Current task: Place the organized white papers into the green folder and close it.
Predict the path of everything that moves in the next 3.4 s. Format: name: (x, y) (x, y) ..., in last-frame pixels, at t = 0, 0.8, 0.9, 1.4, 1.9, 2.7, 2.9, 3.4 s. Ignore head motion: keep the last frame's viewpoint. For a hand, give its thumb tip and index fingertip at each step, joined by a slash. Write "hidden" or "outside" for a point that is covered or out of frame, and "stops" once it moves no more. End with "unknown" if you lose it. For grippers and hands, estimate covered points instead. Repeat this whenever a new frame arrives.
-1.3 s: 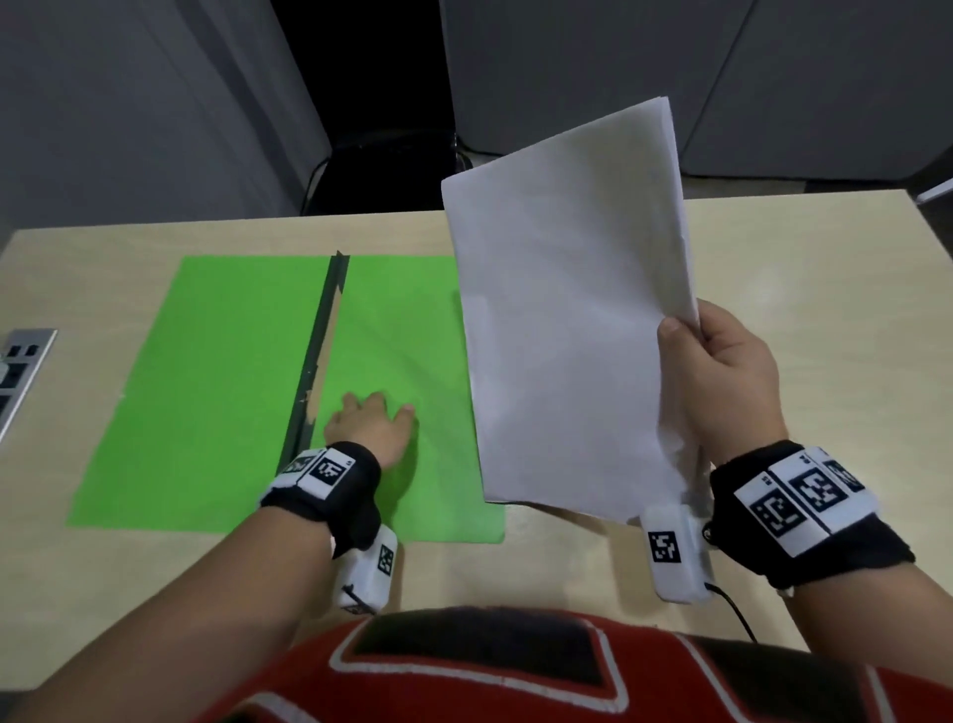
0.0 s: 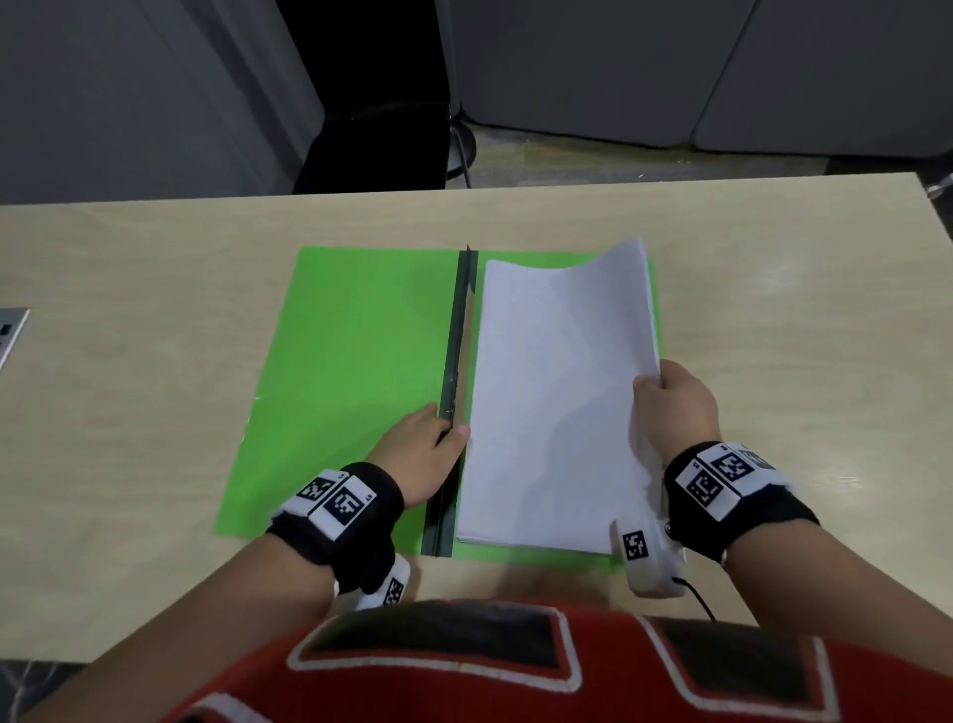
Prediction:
stack of white papers: (560, 400) (555, 401) (556, 403) (571, 405) (654, 421) hidden hidden hidden
green folder: (447, 395) (450, 395) (450, 396) (430, 391) (649, 461) (598, 407) (598, 409) (496, 335)
left hand: (465, 426)/(452, 448) (300, 362)/(245, 373) (290, 354)/(246, 374) (289, 257)/(298, 263) (636, 340)/(626, 334) (509, 427)/(472, 434) (521, 435)/(493, 426) (409, 422)/(397, 368)
right hand: (653, 377)/(639, 388) (649, 380)/(643, 395) (648, 380)/(638, 391) (665, 380)/(670, 383) (722, 429)/(714, 464) (694, 467)/(715, 489) (693, 463)/(729, 482) (601, 427)/(607, 427)

